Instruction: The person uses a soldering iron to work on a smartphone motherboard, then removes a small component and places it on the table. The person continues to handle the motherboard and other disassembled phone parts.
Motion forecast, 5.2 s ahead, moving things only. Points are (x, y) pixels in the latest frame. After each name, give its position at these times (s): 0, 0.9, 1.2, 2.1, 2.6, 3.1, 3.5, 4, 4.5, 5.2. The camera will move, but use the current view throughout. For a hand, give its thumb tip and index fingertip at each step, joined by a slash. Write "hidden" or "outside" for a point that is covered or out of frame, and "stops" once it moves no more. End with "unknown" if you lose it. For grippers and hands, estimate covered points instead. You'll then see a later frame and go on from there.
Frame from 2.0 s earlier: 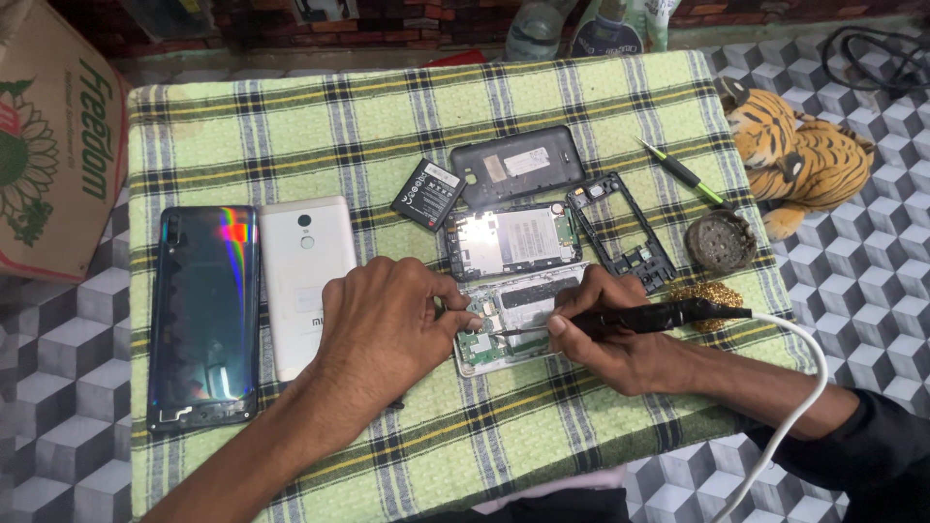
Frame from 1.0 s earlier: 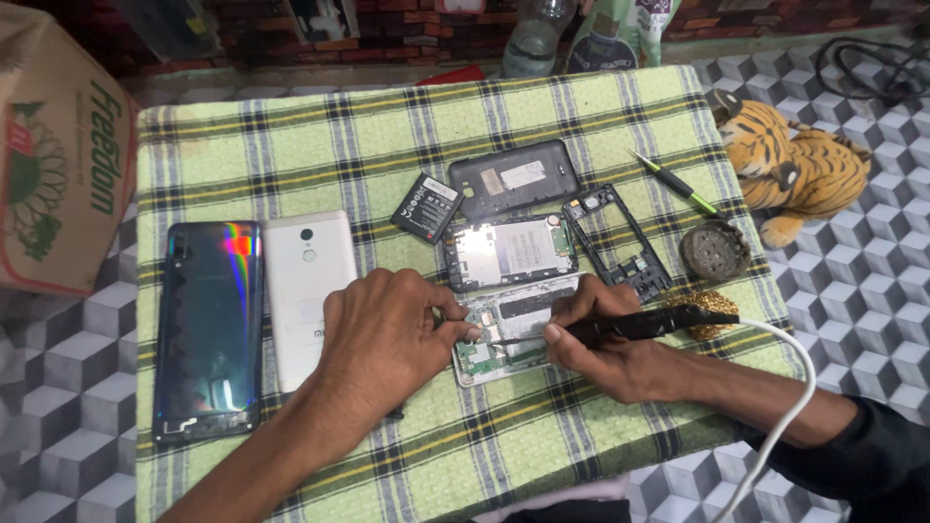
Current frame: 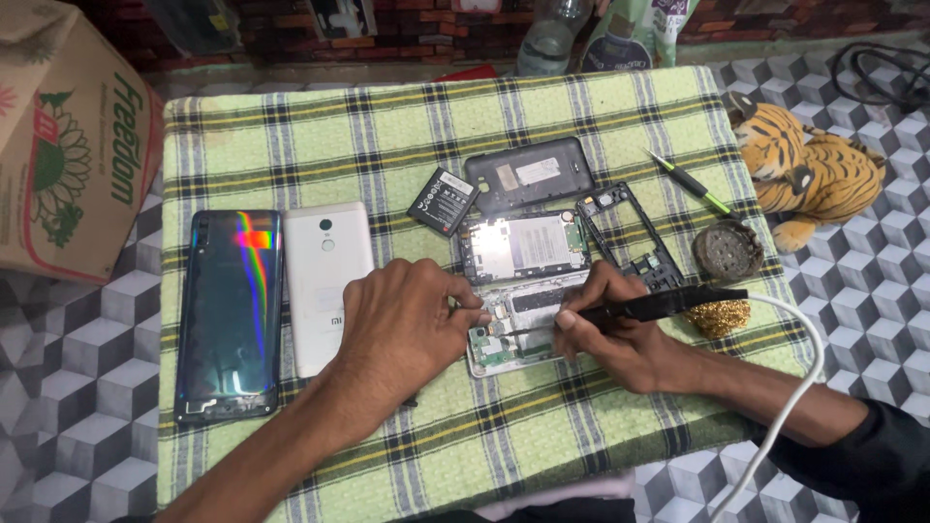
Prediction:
black soldering iron with white cord: (642, 307) (646, 314) (648, 320) (647, 337) (640, 340) (641, 345) (642, 347) (657, 359) (661, 359) (658, 344)
right hand: (567, 315)/(583, 317) (563, 321)/(586, 320) (565, 328)/(590, 326) (560, 343)/(574, 327) (554, 349)/(569, 333) (556, 356)/(570, 340) (555, 355)/(575, 339) (566, 358)/(586, 347) (567, 351)/(593, 348) (570, 342)/(589, 335)

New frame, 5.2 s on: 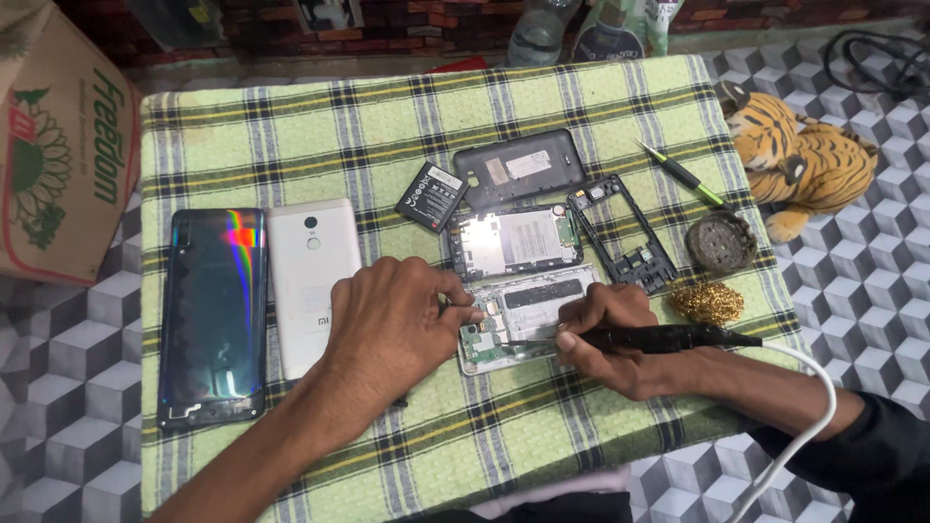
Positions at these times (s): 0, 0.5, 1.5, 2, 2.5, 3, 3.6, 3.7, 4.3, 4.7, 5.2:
black soldering iron with white cord: (651, 338) (646, 311) (619, 278) (610, 281) (613, 278) (619, 273) (618, 266) stops
left hand: (464, 314)/(463, 316) (481, 349)/(460, 314) (482, 375)/(459, 315) (485, 373)/(456, 310) (480, 379)/(456, 312) stops
right hand: (563, 337)/(581, 330) (563, 319)/(588, 319) (555, 298)/(567, 303) (543, 304)/(560, 303) (546, 302)/(559, 303) (556, 295)/(570, 300) (554, 290)/(563, 293) stops

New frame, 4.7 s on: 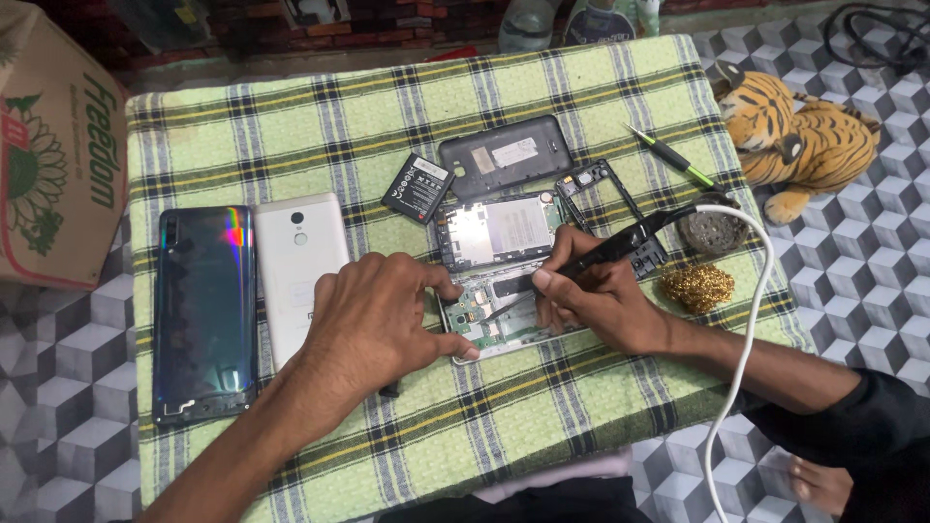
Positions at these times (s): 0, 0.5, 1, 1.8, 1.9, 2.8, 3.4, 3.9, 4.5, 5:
left hand: (472, 370)/(444, 309) (468, 369)/(445, 307) (472, 367)/(447, 305) (471, 366)/(445, 306) (469, 367)/(444, 307) (471, 367)/(445, 307) (471, 369)/(445, 306) (469, 366)/(444, 306) (471, 365)/(445, 305) (469, 346)/(444, 310)

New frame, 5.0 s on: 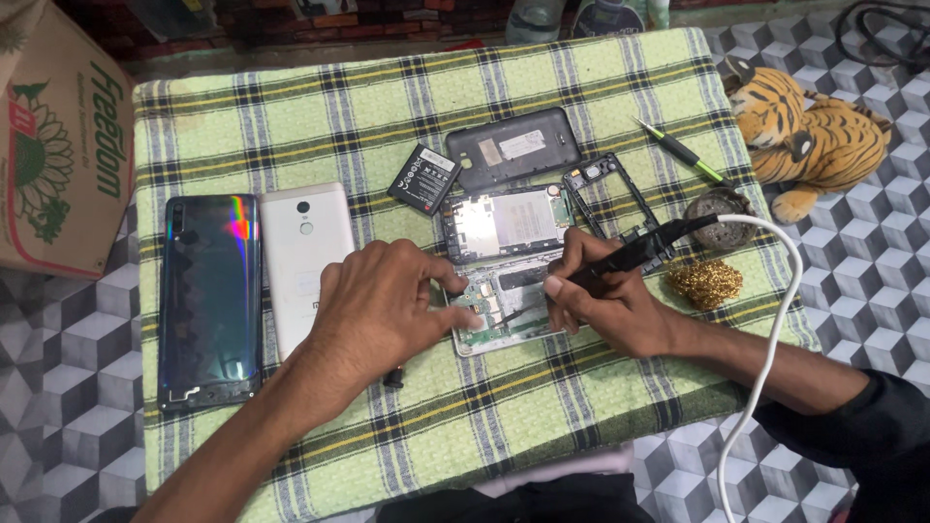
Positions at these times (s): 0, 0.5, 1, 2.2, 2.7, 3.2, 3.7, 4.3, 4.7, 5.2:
black soldering iron with white cord: (625, 257) (621, 278) (628, 308) outside outside outside outside outside outside outside
gold brass wool ball: (705, 282) (705, 282) (705, 282) (705, 282) (708, 286) (710, 275) (711, 283) (726, 290) (805, 278) (775, 248)
left hand: (474, 340)/(449, 303) (469, 311)/(452, 309) (466, 309)/(452, 298) (463, 306)/(449, 291) (470, 311)/(449, 297) (470, 305)/(456, 294) (476, 307)/(455, 293) stops
right hand: (553, 282)/(570, 292) (549, 302)/(563, 305) (542, 323)/(562, 313) (792, 271)/(805, 288) (791, 279)/(808, 297) (757, 272)/(773, 280) (737, 329)/(820, 281) (818, 342)/(835, 351) (926, 351)/(900, 369) (880, 301)/(881, 324)

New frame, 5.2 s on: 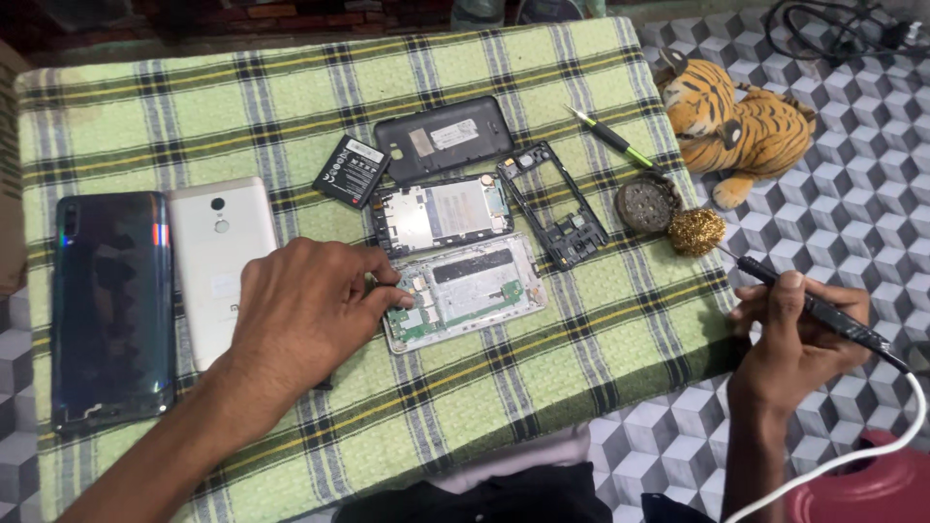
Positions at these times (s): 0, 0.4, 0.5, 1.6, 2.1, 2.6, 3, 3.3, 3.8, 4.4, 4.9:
black soldering iron with white cord: (817, 308) (759, 347) (760, 348) (670, 396) stops
gold brass wool ball: (696, 231) (697, 237) (701, 239) (700, 256) stops
white phone chassis: (465, 292) (465, 292) (465, 292) (465, 292) (465, 292) (465, 292) (463, 288) (465, 305) (470, 316) stops
green motherboard: (414, 305) (414, 305) (414, 305) (414, 305) (414, 305) (414, 305) (416, 301) (421, 322) stops
left hand: (412, 299)/(384, 296) (414, 302)/(386, 295) (411, 301)/(386, 294) (402, 295)/(386, 291) (407, 300)/(387, 293) (416, 296)/(384, 297) (428, 334)/(385, 300) (427, 324)/(390, 287) (438, 352)/(409, 290) (427, 374)/(404, 316) (407, 369)/(373, 340)
right hand: (791, 278)/(794, 299) (738, 316)/(791, 310) (735, 327)/(798, 304) (789, 304)/(795, 282) unknown

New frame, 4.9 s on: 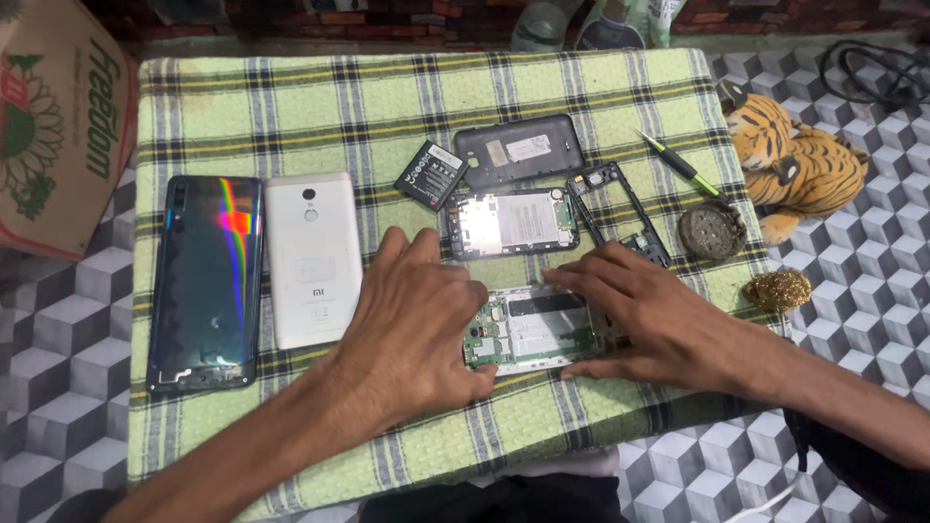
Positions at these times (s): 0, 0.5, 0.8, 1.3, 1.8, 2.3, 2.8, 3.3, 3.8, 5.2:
white phone chassis: (538, 328) (544, 328) (557, 327) (638, 210) (618, 79) (617, 91) stops
green motherboard: (490, 333) (492, 320) (494, 312) (546, 350) (547, 356) (557, 353) (562, 362) (561, 368) (556, 355) (452, 352)
black phone body with silver plate: (511, 222) (511, 222) (511, 222) (511, 222) (511, 222) (511, 222) (519, 242) (521, 235) (521, 235) (529, 331)
black phone back cover: (519, 150) (519, 150) (519, 150) (519, 150) (519, 150) (519, 150) (535, 196) (540, 183) (525, 160) (531, 161)
left hand: (471, 372)/(440, 341) (457, 356)/(424, 365) (480, 344)/(441, 397) (518, 378)/(469, 434) (523, 397)/(476, 434) (532, 380)/(486, 441) (533, 389)/(493, 442) (530, 389)/(491, 446) (524, 381)/(484, 424) (442, 402)/(446, 401)
right hand: (574, 377)/(554, 273) (574, 375)/(553, 264) (595, 372)/(561, 265) (669, 251)/(684, 140) (613, 117)/(643, 43) (563, 236)/(556, 152) (545, 288)/(533, 223) (548, 229)/(546, 202) (539, 194)/(530, 186) (569, 391)/(577, 334)

